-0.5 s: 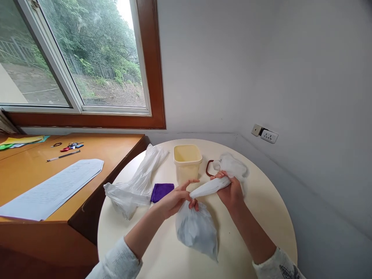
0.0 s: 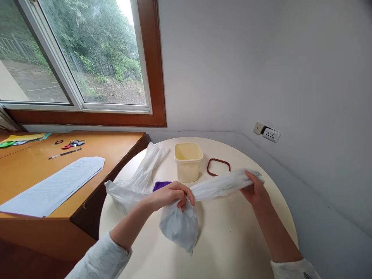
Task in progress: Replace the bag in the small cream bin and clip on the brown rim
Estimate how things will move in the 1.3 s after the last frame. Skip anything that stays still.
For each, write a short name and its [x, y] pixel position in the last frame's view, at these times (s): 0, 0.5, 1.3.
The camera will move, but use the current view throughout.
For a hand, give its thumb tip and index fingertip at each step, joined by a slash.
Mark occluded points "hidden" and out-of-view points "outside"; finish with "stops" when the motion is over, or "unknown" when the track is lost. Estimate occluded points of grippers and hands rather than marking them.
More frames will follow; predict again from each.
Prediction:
filled white plastic bag: [185, 211] [185, 219] [207, 206]
left hand: [183, 202]/[194, 208] [185, 206]/[200, 215] [198, 205]/[204, 201]
right hand: [245, 172]/[248, 171] [215, 218]/[210, 176] [230, 223]/[227, 236]

